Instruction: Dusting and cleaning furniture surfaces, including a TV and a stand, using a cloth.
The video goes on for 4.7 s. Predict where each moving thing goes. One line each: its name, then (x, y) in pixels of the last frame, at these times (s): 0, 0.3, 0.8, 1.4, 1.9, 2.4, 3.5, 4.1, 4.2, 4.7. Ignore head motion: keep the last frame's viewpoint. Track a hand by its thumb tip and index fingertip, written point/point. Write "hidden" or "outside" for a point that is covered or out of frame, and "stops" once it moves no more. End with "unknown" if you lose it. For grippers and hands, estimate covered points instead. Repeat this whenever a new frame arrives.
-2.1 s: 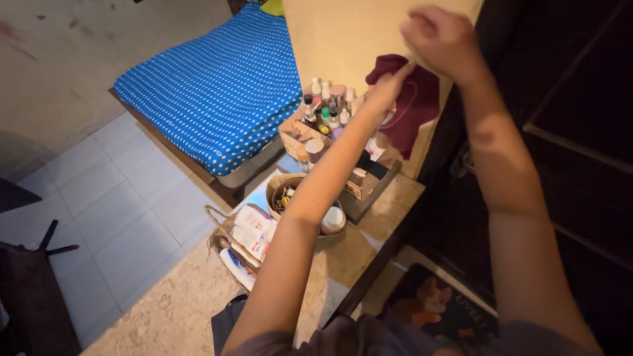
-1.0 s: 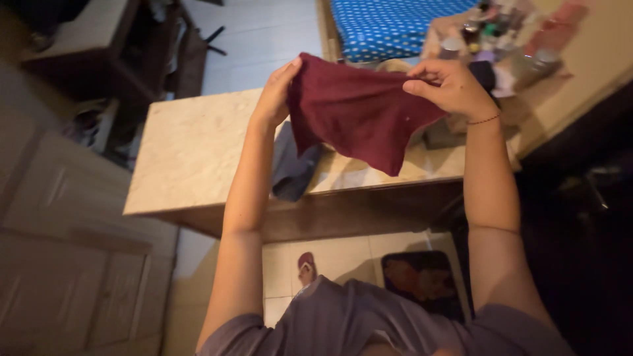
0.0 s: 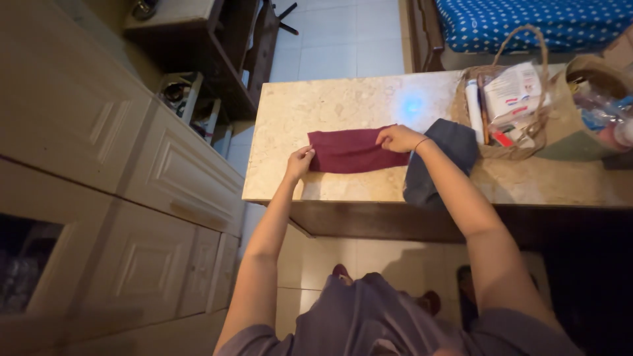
maroon cloth: (354, 150) (358, 151) (373, 119) (401, 136) (300, 151) (346, 180) (429, 162) (454, 196) (451, 195) (429, 219)
dark navy zip pouch: (442, 160) (442, 160) (442, 160) (442, 160) (442, 160) (442, 160) (442, 160) (565, 203) (558, 208) (540, 186)
left hand: (314, 147)/(315, 145) (321, 138)/(315, 126) (288, 143)/(289, 139) (293, 131)/(296, 125) (277, 131)/(278, 124) (288, 134)/(286, 125) (378, 143)/(382, 134) (533, 223)/(503, 222) (539, 229)/(502, 228) (492, 170)/(492, 174)
right hand: (382, 150)/(377, 147) (362, 134)/(364, 137) (356, 110)/(378, 99) (389, 125)/(411, 114) (287, 152)/(297, 133) (331, 178)/(344, 157) (403, 159)/(434, 151) (450, 200)/(477, 190) (443, 200)/(470, 190) (434, 199)/(458, 186)

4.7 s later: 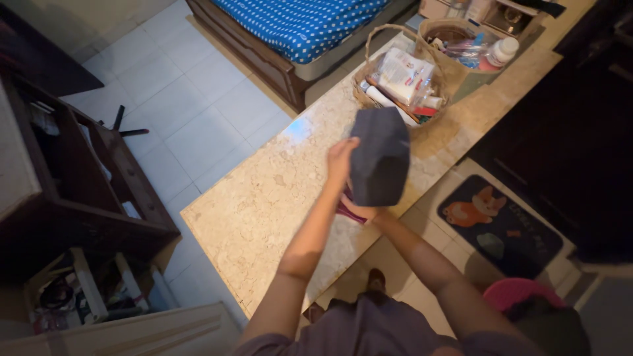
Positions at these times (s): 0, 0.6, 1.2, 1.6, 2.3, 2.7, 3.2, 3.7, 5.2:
maroon cloth: (350, 210) (310, 113) (339, 130) (387, 158) (453, 85) (436, 96) (398, 148) (365, 189) (285, 166)
dark navy zip pouch: (380, 156) (240, 209) (280, 160) (323, 139) (328, 110) (335, 100) (344, 108) (444, 59) (444, 59)
left hand: (354, 140)/(357, 142) (220, 209)/(221, 229) (258, 155)/(262, 164) (305, 126)/(303, 143) (305, 110)/(308, 125) (317, 100)/(320, 115) (344, 108)/(348, 121) (297, 165)/(303, 168) (234, 173)/(245, 177)
right hand: (340, 191)/(347, 166) (294, 121)/(300, 97) (323, 138)/(328, 117) (370, 165)/(377, 143) (438, 78)/(456, 68) (412, 95)/(426, 78) (378, 155)/(396, 137) (333, 191)/(354, 171) (268, 184)/(265, 162)

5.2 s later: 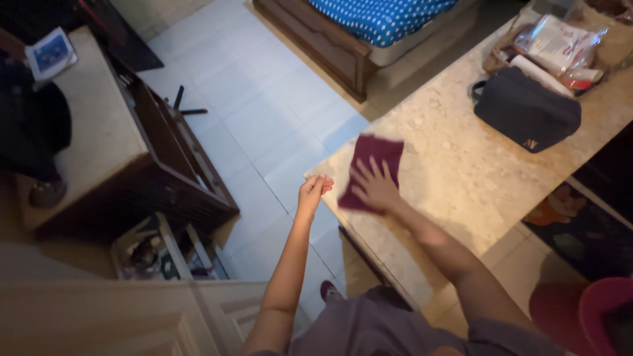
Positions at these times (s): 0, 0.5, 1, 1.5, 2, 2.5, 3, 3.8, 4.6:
maroon cloth: (372, 173) (422, 157) (447, 101) (452, 103) (445, 120) (500, 88) (538, 76) (606, 91) (616, 107)
left hand: (322, 174)/(330, 179) (318, 155)/(327, 163) (325, 92)/(331, 102) (371, 68)/(372, 79) (381, 59)/(380, 71) (424, 48)/(423, 58) (488, 52)/(486, 62) (585, 52)/(579, 62) (614, 77)/(608, 84)
right hand: (352, 189)/(351, 168) (398, 161)/(411, 139) (419, 100)/(435, 88) (429, 98)/(455, 87) (420, 114)/(453, 103) (473, 91)/(505, 73) (514, 78)/(542, 60) (592, 70)/outside (605, 98)/outside

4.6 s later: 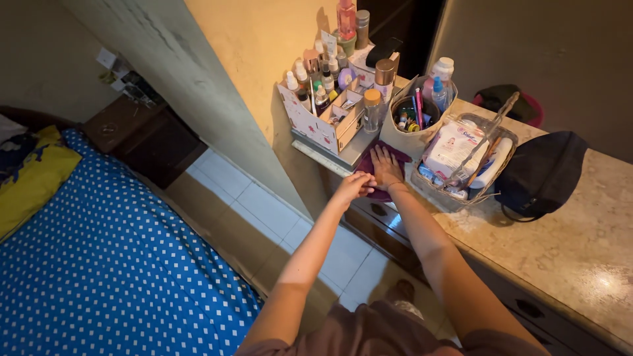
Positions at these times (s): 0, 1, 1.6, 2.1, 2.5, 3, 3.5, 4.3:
maroon cloth: (382, 170) (393, 175) (410, 189) (534, 231) outside outside outside outside
left hand: (368, 174)/(373, 178) (384, 171)/(389, 176) (437, 199)/(440, 206) (468, 224)/(471, 232) (488, 240)/(490, 247) outside outside outside
right hand: (368, 177)/(372, 148) (378, 190)/(375, 162) (407, 220)/(401, 197) (516, 239)/(528, 219) outside outside outside outside

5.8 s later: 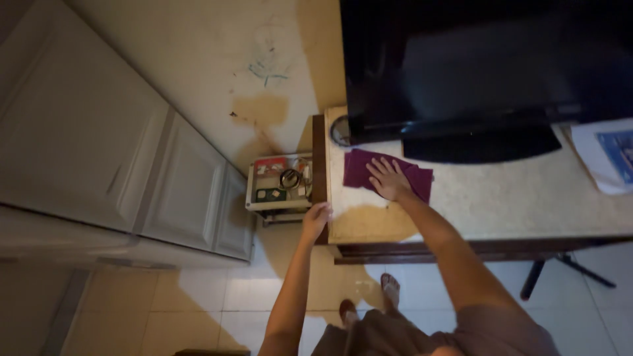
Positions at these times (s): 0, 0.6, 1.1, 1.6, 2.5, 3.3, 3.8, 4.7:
maroon cloth: (388, 177) (383, 210) (410, 245) (354, 213) (353, 162) (364, 222) (339, 254) (305, 246)
round glass ashtray: (343, 132) (343, 132) (330, 164) (289, 201) (265, 237) (209, 255) (167, 290) (143, 260)
left hand: (329, 207)/(330, 202) (341, 172)/(337, 167) (335, 169)/(331, 172) (287, 215)/(285, 216) (264, 258)/(258, 255) (245, 251)/(243, 248) (238, 257)/(237, 256) (250, 228)/(246, 225)
right hand: (369, 179)/(367, 163) (371, 223)/(367, 202) (379, 253)/(378, 233) (327, 226)/(323, 212) (340, 174)/(345, 159) (341, 207)/(356, 193) (310, 262)/(312, 240) (280, 254)/(278, 236)

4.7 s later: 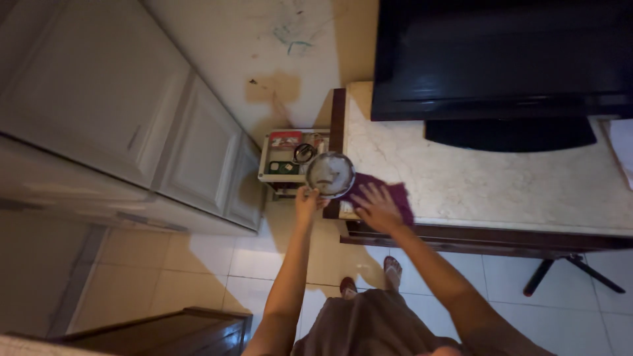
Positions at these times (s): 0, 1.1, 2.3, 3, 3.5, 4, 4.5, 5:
maroon cloth: (381, 202) (377, 161) (426, 158) (378, 161) (442, 176) (388, 138) (448, 135) (453, 154)
round glass ashtray: (330, 175) (317, 114) (318, 59) stops
left hand: (316, 187)/(310, 185) (313, 170)/(307, 170) (329, 160)/(319, 152) (335, 159)/(333, 151) (358, 165)/(354, 154) (356, 164)/(352, 155) (345, 157)/(341, 148) (349, 159)/(343, 151)
right hand: (355, 210)/(350, 193) (351, 158)/(355, 141) (405, 149)/(419, 137) (360, 167)/(361, 153) (418, 160)/(429, 149) (365, 139)/(367, 122) (433, 124)/(441, 111) (431, 146)/(449, 136)

